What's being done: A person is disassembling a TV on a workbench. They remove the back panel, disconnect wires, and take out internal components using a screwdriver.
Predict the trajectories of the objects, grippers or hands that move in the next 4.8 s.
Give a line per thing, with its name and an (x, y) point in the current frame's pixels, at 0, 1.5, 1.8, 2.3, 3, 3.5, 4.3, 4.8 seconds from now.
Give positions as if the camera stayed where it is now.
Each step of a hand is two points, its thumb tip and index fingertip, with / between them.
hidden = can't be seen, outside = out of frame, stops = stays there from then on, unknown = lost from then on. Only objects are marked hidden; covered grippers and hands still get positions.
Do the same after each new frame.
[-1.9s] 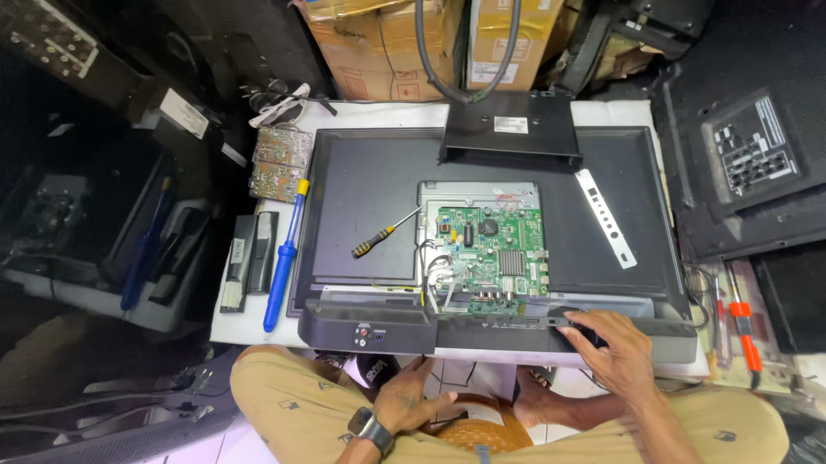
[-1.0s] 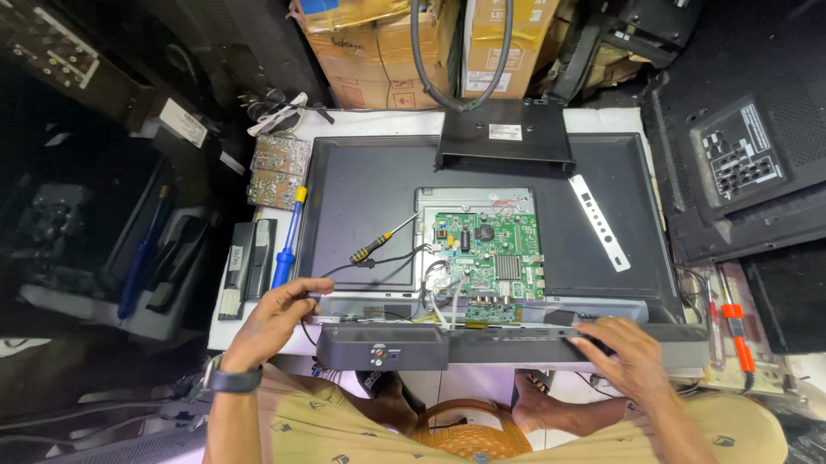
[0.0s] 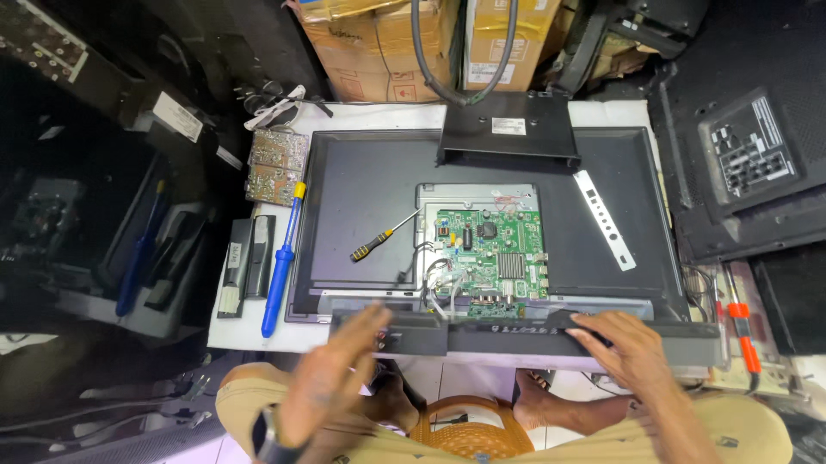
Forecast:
long black plastic TV cover panel: (519, 340) (491, 319) (489, 319) (500, 309) (490, 319) (488, 322) (479, 329) (469, 323)
black power cable: (410, 268) (421, 334) (419, 326) (439, 325) (427, 318) stops
left hand: (369, 352)/(386, 311) (419, 380)/(423, 342) (427, 352)/(429, 348) (455, 374)/(441, 336) (387, 340)/(387, 327) (361, 344)/(379, 335) (347, 322)/(360, 329) (353, 312)/(371, 313)
right hand: (573, 334)/(573, 318) (533, 315)/(532, 300) (529, 312)/(528, 298) (540, 294)/(540, 285) (539, 306)/(538, 296) (539, 312)/(536, 301) (522, 327)/(527, 318) (401, 256)/(401, 258)

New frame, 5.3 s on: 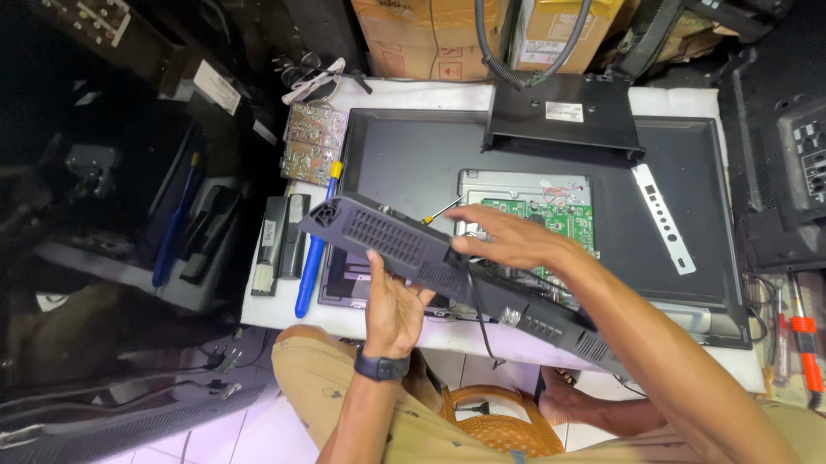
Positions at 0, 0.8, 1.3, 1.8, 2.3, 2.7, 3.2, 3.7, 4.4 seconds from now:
long black plastic TV cover panel: (475, 286) (548, 280) (556, 291) (557, 296) (554, 299) (554, 299) (552, 296) (565, 301) (558, 291)
left hand: (369, 246)/(399, 233) (448, 322)/(438, 295) (432, 324)/(434, 287) (435, 314)/(434, 292) (440, 310)/(436, 310) (447, 311)/(443, 303) (443, 323)/(451, 292) (442, 317)/(446, 302) (433, 300)/(432, 298)
right hand: (452, 241)/(447, 220) (553, 307)/(536, 260) (556, 322)/(540, 268) (554, 327)/(539, 271) (551, 330)/(537, 272) (549, 330)/(535, 274) (548, 330)/(535, 274) (546, 325)/(536, 268) (548, 312)/(536, 265)

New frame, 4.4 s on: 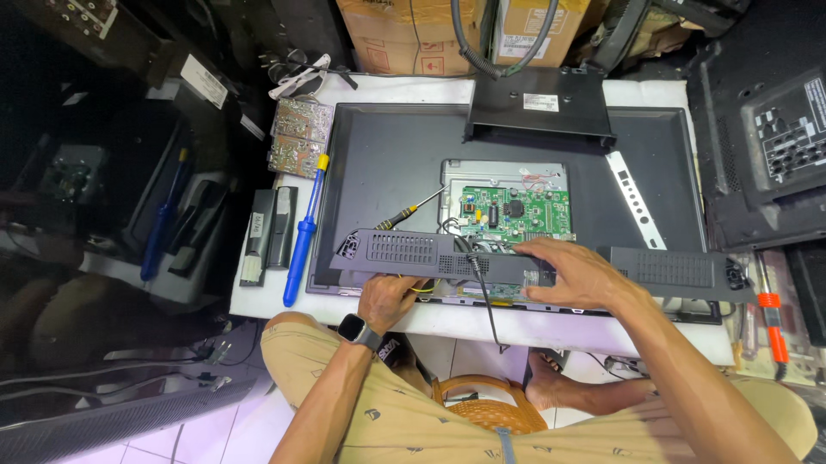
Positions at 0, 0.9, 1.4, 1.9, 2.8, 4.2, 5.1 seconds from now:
thin yellow and black wire: (418, 289) (419, 286) (415, 286) (418, 290) (422, 290) (416, 285) (468, 280)
left hand: (418, 287)/(417, 285) (419, 285)/(427, 281) (424, 295)/(432, 291) (436, 308)/(435, 294) (434, 292)/(431, 288) (430, 285)/(424, 280) (369, 207)/(389, 209)
right hand: (524, 290)/(514, 247) (526, 296)/(522, 251) (527, 294)/(522, 251) (527, 293)/(522, 250) (527, 293)/(521, 250) (526, 291)/(523, 257) (538, 279)/(530, 243)

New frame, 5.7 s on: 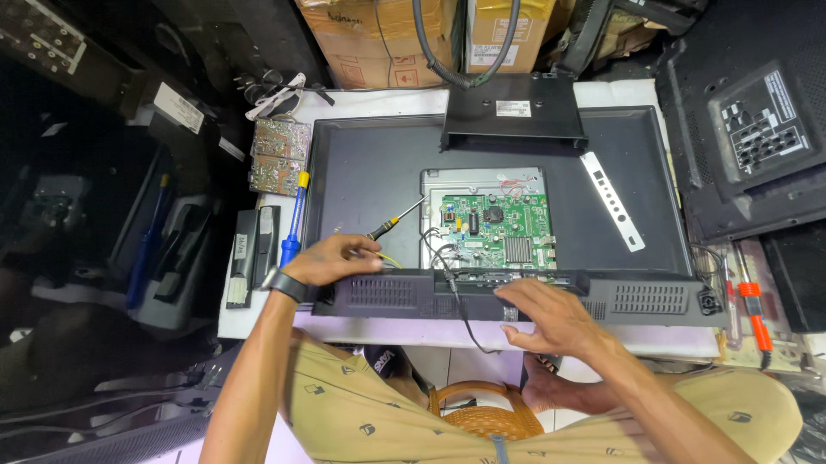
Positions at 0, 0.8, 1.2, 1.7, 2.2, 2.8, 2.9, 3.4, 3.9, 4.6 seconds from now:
long black plastic TV cover panel: (511, 299) (502, 307) (499, 308) (500, 304) (504, 307) (506, 305) (504, 304) (501, 304) (493, 304) (493, 304)
thin yellow and black wire: (387, 259) (393, 254) (393, 254) (393, 254) (393, 254) (393, 254) (393, 254) (393, 254) (393, 254) (390, 228)
left hand: (379, 265)/(378, 248) (407, 284)/(402, 252) (414, 331)/(412, 277) (402, 316)/(407, 283) (406, 321)/(408, 287) (406, 324)/(408, 290) (401, 322)/(406, 289) (401, 318)/(399, 283) (415, 275)/(391, 241) (409, 257)/(419, 246)
right hand: (505, 324)/(499, 296) (418, 385)/(414, 354) (406, 365)/(412, 336) (408, 348)/(421, 318) (410, 336)/(416, 324) (418, 328)/(421, 326) (420, 330)/(422, 326) (403, 358)/(401, 337) (429, 313)/(421, 297) (412, 222)/(404, 214)

